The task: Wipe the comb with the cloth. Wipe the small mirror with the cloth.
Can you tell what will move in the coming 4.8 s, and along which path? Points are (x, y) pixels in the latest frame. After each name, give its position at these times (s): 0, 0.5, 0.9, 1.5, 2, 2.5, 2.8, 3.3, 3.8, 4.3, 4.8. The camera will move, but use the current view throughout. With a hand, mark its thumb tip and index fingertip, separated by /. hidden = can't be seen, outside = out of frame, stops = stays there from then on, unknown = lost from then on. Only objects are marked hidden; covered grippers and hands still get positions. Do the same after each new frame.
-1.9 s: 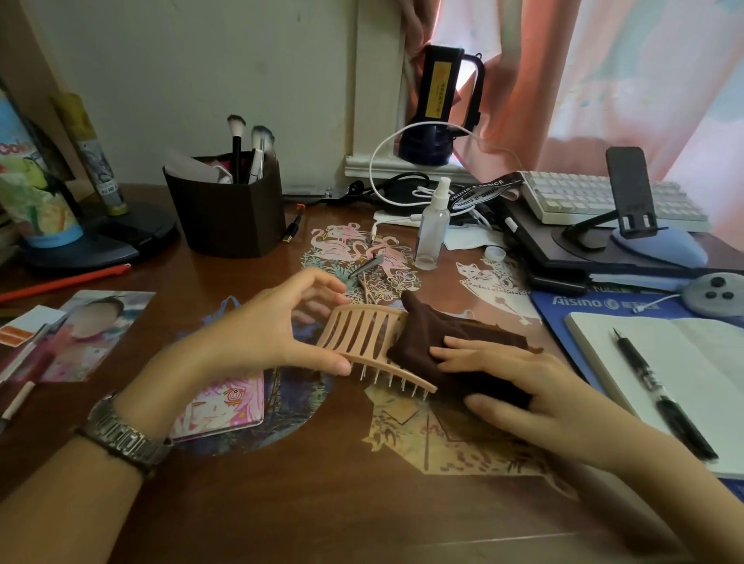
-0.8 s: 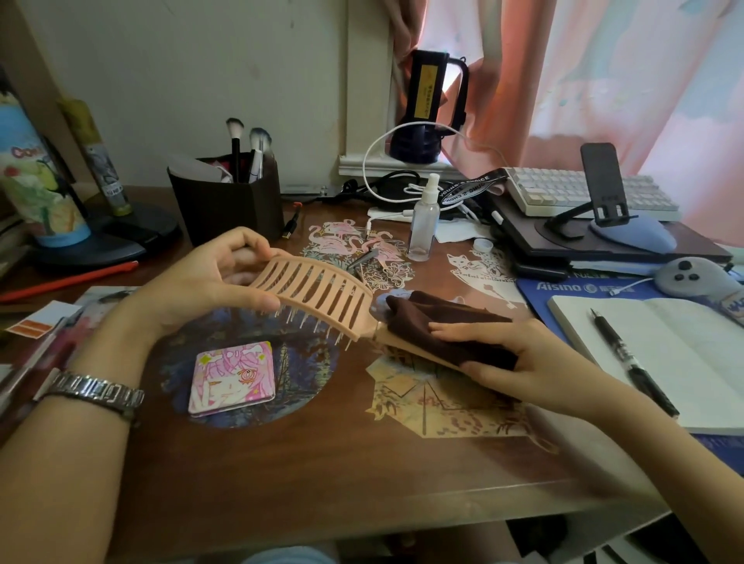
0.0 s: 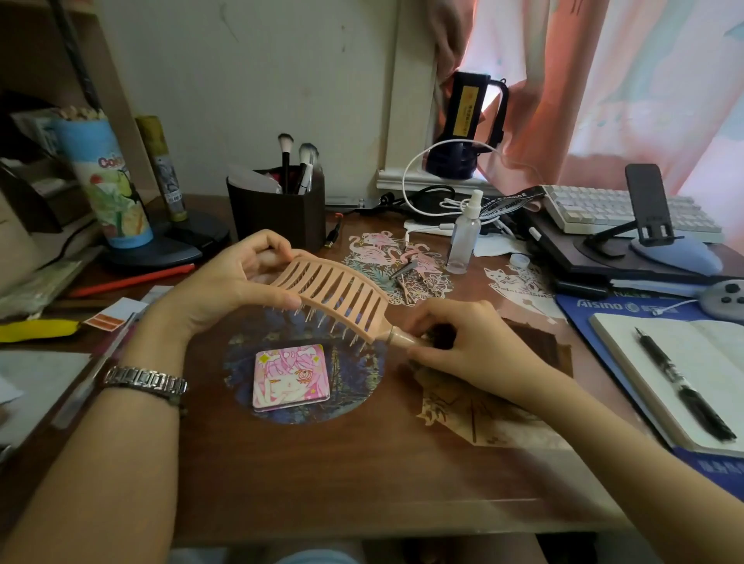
beige vented hairbrush: (369, 319) (319, 286) (285, 247) (283, 272) (280, 282) (280, 291) (283, 289) (294, 290) stops
dark brown cloth: (525, 344) (525, 344) (525, 344) (525, 344) (525, 344) (525, 344) (525, 344) (497, 374) (486, 354) (486, 351) (487, 342)
pink square compact mirror: (291, 376) (291, 376) (291, 376) (291, 376) (291, 376) (291, 376) (291, 376) (291, 376) (294, 375) (347, 398) (445, 400)
left hand: (300, 311)/(295, 261) (260, 253)/(259, 215) (223, 212)/(218, 201) (194, 223)/(212, 227) (209, 248)/(213, 238) (231, 264)/(217, 251) (213, 247)/(206, 239) (315, 304)/(314, 278) (307, 409)/(314, 345) (369, 434)/(359, 365) (473, 431)/(447, 367)
right hand: (405, 347)/(406, 333) (353, 326)/(351, 308) (333, 287)/(325, 264) (307, 297)/(313, 287) (303, 300)/(305, 286) (300, 311)/(306, 295) (316, 304)/(325, 295) (439, 336)/(432, 325) (472, 402)/(461, 372) (476, 392)/(462, 380) (482, 369)/(478, 362)

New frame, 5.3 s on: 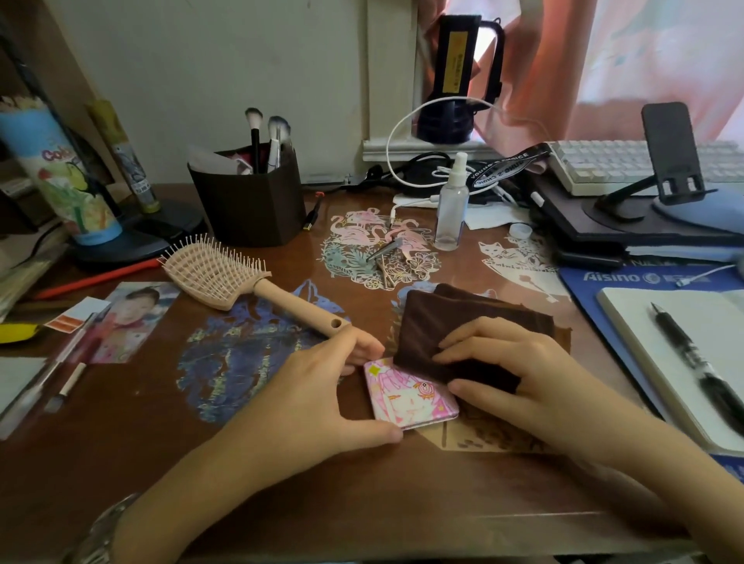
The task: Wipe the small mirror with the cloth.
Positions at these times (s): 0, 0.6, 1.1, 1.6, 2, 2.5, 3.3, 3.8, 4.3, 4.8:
dark brown cloth: (477, 335) (476, 337) (474, 329) (474, 325) (482, 324) (472, 331) (493, 331) (493, 331) (488, 333) (487, 333)
pink square compact mirror: (410, 392) (412, 388) (427, 381) (428, 379) (433, 372) (442, 389) (433, 360) (431, 364) (409, 403) (396, 374)
left hand: (412, 438)/(396, 349) (423, 436)/(408, 320) (441, 401)/(420, 289) (441, 398)/(408, 277) (441, 400)/(409, 276) (439, 396)/(410, 277) (440, 399)/(413, 289) (452, 402)/(416, 330) (414, 453)/(389, 364) (386, 369)/(375, 342)
right hand: (453, 386)/(428, 360) (456, 388)/(417, 355) (446, 374)/(412, 350) (447, 367)/(414, 342) (479, 372)/(437, 344) (461, 382)/(414, 364) (508, 381)/(468, 358) (491, 374)/(467, 354) (492, 375)/(465, 355) (488, 378)/(465, 361)

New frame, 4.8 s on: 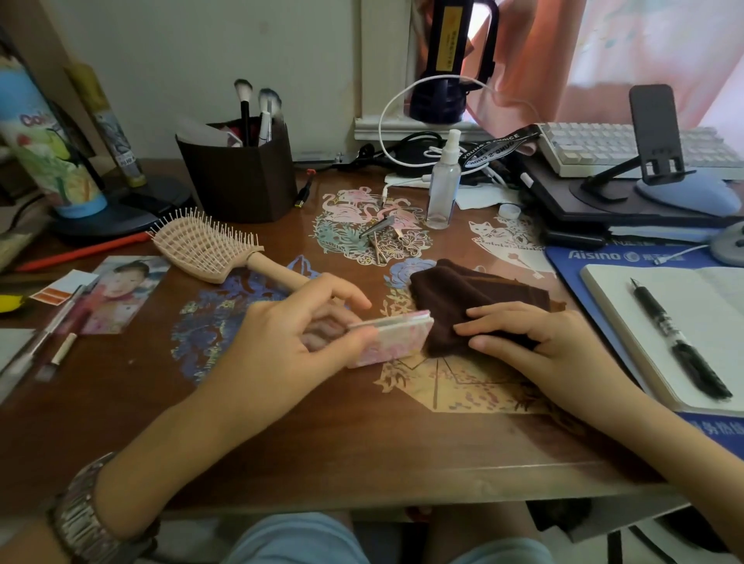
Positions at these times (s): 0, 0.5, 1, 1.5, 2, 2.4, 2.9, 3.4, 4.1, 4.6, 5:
dark brown cloth: (477, 305) (477, 304) (475, 305) (474, 303) (470, 294) (471, 303) (456, 306) (444, 306) (446, 311) (449, 327) (442, 326)
pink square compact mirror: (391, 338) (372, 324) (382, 372) (387, 375) (412, 364) (417, 363) (415, 367) (414, 370) (409, 359) (393, 359) (415, 386)
left hand: (382, 332)/(370, 308) (379, 378)/(370, 290) (379, 424)/(376, 335) (387, 423)/(391, 336) (410, 407)/(405, 306) (414, 406)/(403, 295) (415, 404)/(404, 290) (415, 402)/(397, 297) (412, 392)/(379, 306) stops
right hand: (477, 345)/(455, 329) (478, 345)/(455, 329) (479, 344)/(455, 329) (477, 336)/(459, 323) (490, 311)/(469, 298) (461, 343)/(434, 326) (439, 351)/(408, 331) (428, 348)/(401, 337) (468, 346)/(441, 340) (472, 366)/(446, 362) (432, 370)/(404, 360)

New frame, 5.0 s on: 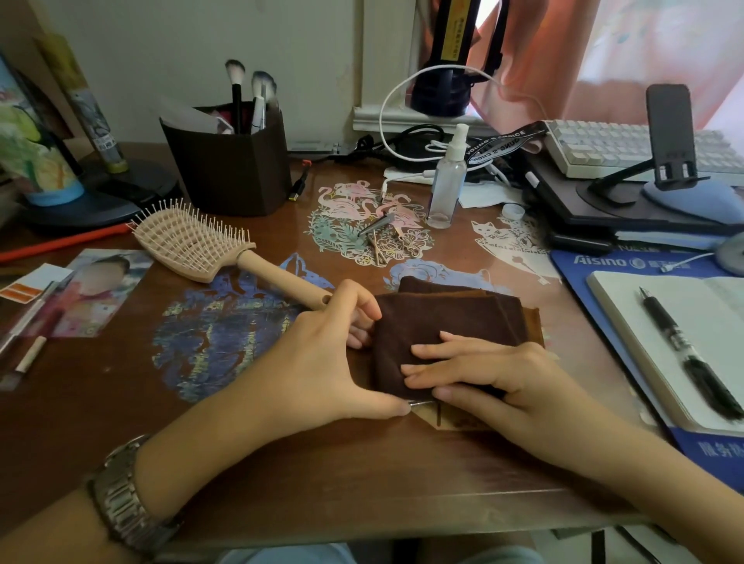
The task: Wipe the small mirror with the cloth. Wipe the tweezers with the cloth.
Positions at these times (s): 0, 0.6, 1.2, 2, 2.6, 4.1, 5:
dark brown cloth: (449, 337) (444, 338) (460, 325) (466, 320) (450, 332) (471, 341) (479, 328)
pink square compact mirror: (418, 402) (418, 385) (418, 368) (416, 371) (296, 384) (204, 317) (204, 317)
left hand: (416, 410)/(382, 315) (412, 409)/(374, 323) (416, 410)/(377, 328) (426, 415)/(387, 326) (304, 437)/(252, 348) (327, 238)/(312, 201) (385, 248)/(379, 212)
right hand: (437, 385)/(407, 373) (427, 389)/(394, 374) (485, 370)/(454, 360) (477, 366)/(444, 348) (473, 373)/(436, 355) (488, 312)/(490, 282) (497, 297)/(496, 266)

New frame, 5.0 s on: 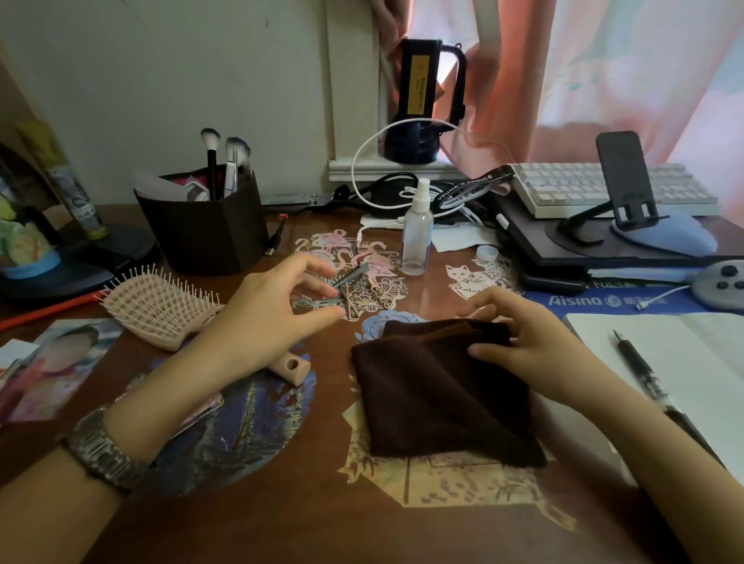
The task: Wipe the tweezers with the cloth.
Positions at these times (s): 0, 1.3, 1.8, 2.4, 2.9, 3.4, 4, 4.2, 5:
dark brown cloth: (444, 390) (466, 362) (459, 367) (459, 367) (459, 367) (459, 367) (460, 361) stops
slim metal tweezers: (351, 276) (367, 247) (345, 310) (342, 379) (320, 380) (352, 362) (366, 408) (363, 408) (385, 392)
left hand: (348, 309)/(341, 273) (363, 250)/(362, 224) (353, 276)/(356, 265) (338, 354)/(349, 308) (343, 356)/(347, 337) (321, 375)/(330, 348) (344, 436)/(351, 408) (347, 429)/(351, 398) (398, 401)/(387, 374)
right hand: (468, 349)/(462, 319) (464, 342)/(458, 322) (462, 357)/(457, 339) (428, 395)/(422, 376) (423, 419)/(417, 384) (424, 404)/(416, 387) (422, 393)/(416, 380) (421, 400)/(409, 378) (411, 397)/(393, 379)

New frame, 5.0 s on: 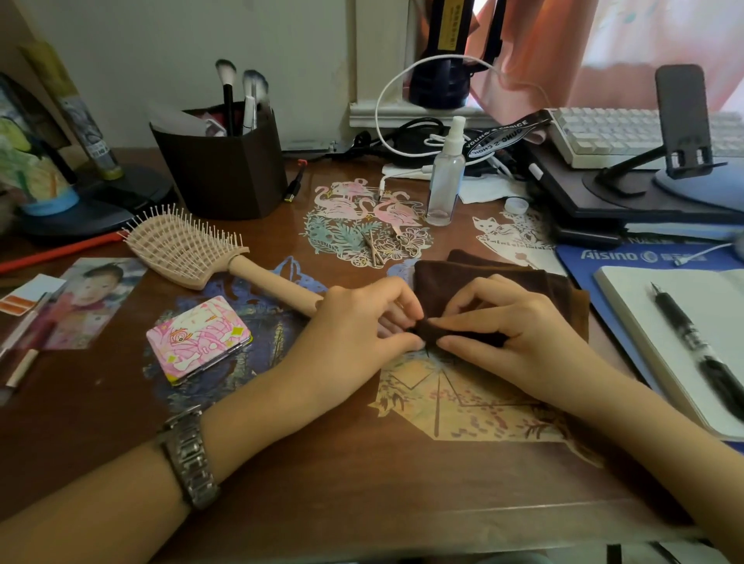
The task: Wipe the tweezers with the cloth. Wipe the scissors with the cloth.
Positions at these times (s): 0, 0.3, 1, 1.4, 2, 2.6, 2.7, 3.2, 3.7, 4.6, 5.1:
slim metal tweezers: (416, 334) (408, 337) (396, 342) (393, 347) (399, 341) (406, 335) (414, 337) (418, 339) (378, 330) (328, 240) (359, 230)
left hand: (429, 343)/(418, 316) (415, 344)/(407, 325) (371, 343)/(375, 344) (369, 346)/(391, 345) (378, 348)/(380, 341) (406, 344)/(401, 321) (418, 342)/(412, 319) (419, 338)/(399, 320) (350, 331)/(355, 320) (319, 260)/(307, 251) (356, 234)/(363, 224)
right hand: (444, 338)/(424, 321) (447, 338)/(428, 321) (457, 326)/(440, 314) (456, 328)/(440, 314) (456, 327)/(441, 313) (448, 333)/(431, 320) (450, 334)/(431, 317) (450, 336)/(435, 316) (449, 341)/(436, 322) stops

